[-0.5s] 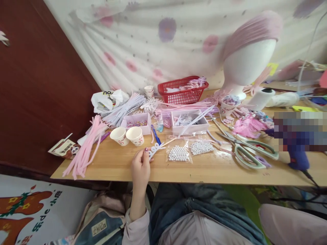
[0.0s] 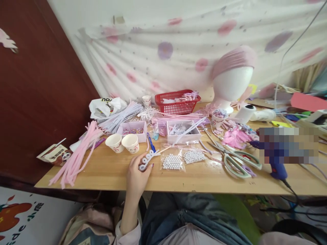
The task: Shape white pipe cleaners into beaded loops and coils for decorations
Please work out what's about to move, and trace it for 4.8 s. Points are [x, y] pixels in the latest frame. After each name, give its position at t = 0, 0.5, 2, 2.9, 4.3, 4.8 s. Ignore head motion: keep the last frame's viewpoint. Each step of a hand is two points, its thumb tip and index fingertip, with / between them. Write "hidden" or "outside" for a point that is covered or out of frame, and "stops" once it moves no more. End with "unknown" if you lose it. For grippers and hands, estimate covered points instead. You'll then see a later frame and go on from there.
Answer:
looped white pipe cleaner: [148, 159] [148, 155] [143, 153] stops
long white pipe cleaner: [189, 130] [189, 130] [185, 121] [235, 183] [260, 169] [281, 169]
left hand: [151, 163]/[148, 154] [146, 159]/[147, 152] [169, 128]/[169, 128] [210, 203]/[205, 220] [141, 165]/[142, 163] [218, 162]/[221, 165]

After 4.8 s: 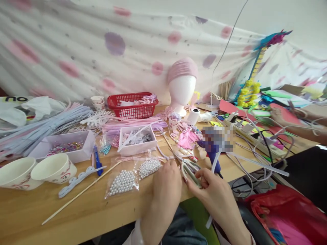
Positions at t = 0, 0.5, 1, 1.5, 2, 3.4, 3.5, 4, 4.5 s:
long white pipe cleaner: [215, 167] [216, 165] [207, 160] [164, 144] [127, 177] [136, 165] [135, 165] [115, 175] [115, 169]
wooden skewer: [169, 146] [167, 146] [161, 152] [155, 168] [167, 185] [141, 178] [139, 176] [131, 142] [139, 175]
left hand: [172, 169]/[174, 170] [174, 163]/[174, 165] [148, 167]/[151, 168] [120, 175]/[130, 170] [119, 175]/[134, 179] [112, 190]/[126, 183] [109, 189]/[122, 183] [80, 161]/[88, 158] [69, 174]/[80, 187]
right hand: [187, 174]/[198, 183] [190, 172]/[197, 180] [181, 168]/[192, 175] [185, 166]/[175, 157] [161, 151]/[149, 154] [153, 146]/[154, 154] [153, 148]/[154, 157] [139, 186]/[140, 201] [140, 149]/[143, 161]

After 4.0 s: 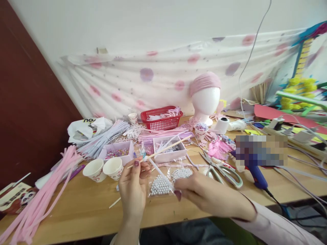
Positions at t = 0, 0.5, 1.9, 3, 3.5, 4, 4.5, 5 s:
long white pipe cleaner: [161, 174] [161, 170] [165, 176] [159, 169] [162, 170] [164, 171] [168, 176] [170, 177]
wooden skewer: [165, 150] [175, 181] [165, 176] [167, 168] [168, 170] [167, 171] [173, 175] [176, 178]
left hand: [140, 160]/[141, 159] [138, 167]/[142, 179] [142, 167]/[144, 174] [126, 169]/[130, 175] [128, 167]/[131, 173] [125, 170]/[131, 175] [145, 177]/[149, 181] [144, 177]/[147, 173]
right hand: [180, 186]/[181, 199] [176, 155]/[179, 166] [187, 179]/[187, 188] [184, 183]/[186, 195] [186, 185]/[187, 196] [177, 182]/[179, 200] [194, 170]/[186, 172] [197, 172]/[190, 186]

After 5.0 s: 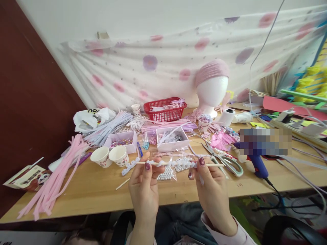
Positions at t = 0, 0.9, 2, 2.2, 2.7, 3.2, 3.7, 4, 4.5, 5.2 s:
long white pipe cleaner: [174, 164] [181, 170] [176, 171] [177, 184] [185, 174] [183, 181] [182, 170] [182, 167] [185, 172] [184, 170]
wooden skewer: [179, 164] [184, 170] [178, 171] [187, 183] [192, 173] [189, 179] [186, 168] [187, 165] [189, 169] [188, 168]
left hand: [149, 163]/[151, 159] [163, 167]/[171, 163] [157, 191]/[160, 158] [149, 166]/[168, 175] [183, 184]/[178, 196] [173, 182]/[177, 198] [169, 180]/[170, 175] [165, 174]/[166, 168] [179, 186]/[173, 199] [182, 176]/[187, 178]
right hand: [200, 159]/[192, 172] [200, 166]/[194, 175] [193, 170]/[194, 178] [197, 184]/[195, 180] [194, 170]/[197, 176] [198, 174]/[193, 175] [193, 161]/[196, 169] [192, 156]/[194, 164] [197, 160]/[196, 167] [189, 164]/[185, 171]

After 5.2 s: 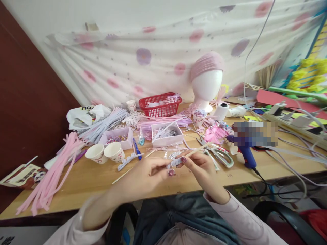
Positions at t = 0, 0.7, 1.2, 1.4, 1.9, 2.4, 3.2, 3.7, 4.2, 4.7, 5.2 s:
long white pipe cleaner: [176, 163] [174, 158] [178, 166] [176, 163] [176, 166] [178, 158] [182, 169] [188, 182] [187, 179] [178, 162] [178, 158]
wooden skewer: [179, 161] [180, 155] [181, 164] [181, 160] [181, 163] [185, 155] [197, 166] [198, 178] [199, 175] [187, 159] [186, 156]
left hand: [173, 168]/[179, 170] [165, 162]/[170, 162] [175, 172]/[177, 177] [172, 167]/[175, 170] [176, 168]/[176, 182] [170, 163]/[173, 165] [178, 176]/[177, 182] [180, 183]/[178, 208] [174, 182]/[167, 203] [173, 170]/[172, 180] [162, 163]/[170, 161]
right hand: [180, 157]/[176, 164] [180, 152]/[178, 163] [185, 161]/[179, 162] [182, 157]/[179, 168] [184, 161]/[176, 163] [186, 156]/[179, 157] [191, 171]/[187, 161] [207, 172]/[191, 169] [207, 164]/[196, 169] [192, 157]/[189, 162] [192, 156]/[189, 165]

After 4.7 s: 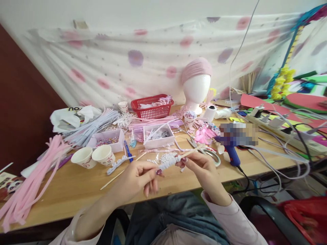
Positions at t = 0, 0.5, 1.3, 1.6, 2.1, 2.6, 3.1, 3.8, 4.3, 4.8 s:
long white pipe cleaner: [168, 163] [168, 159] [170, 173] [172, 169] [172, 172] [170, 166] [173, 174] [172, 176] [175, 174] [174, 167]
wooden skewer: [176, 160] [175, 157] [179, 169] [180, 165] [181, 169] [179, 163] [180, 170] [180, 173] [181, 171] [178, 165]
left hand: [163, 172]/[162, 182] [153, 165]/[160, 162] [160, 178]/[165, 189] [157, 177]/[162, 171] [159, 182]/[159, 166] [155, 172]/[160, 165] [167, 183]/[167, 191] [160, 182]/[166, 193] [163, 181]/[166, 190] [163, 174]/[162, 179]
right hand: [181, 158]/[178, 163] [181, 157]/[178, 166] [186, 167]/[180, 165] [186, 161]/[180, 160] [187, 166]/[182, 164] [190, 158]/[183, 156] [189, 165]/[182, 165] [183, 165]/[183, 174] [185, 162]/[190, 175] [184, 156]/[190, 169]

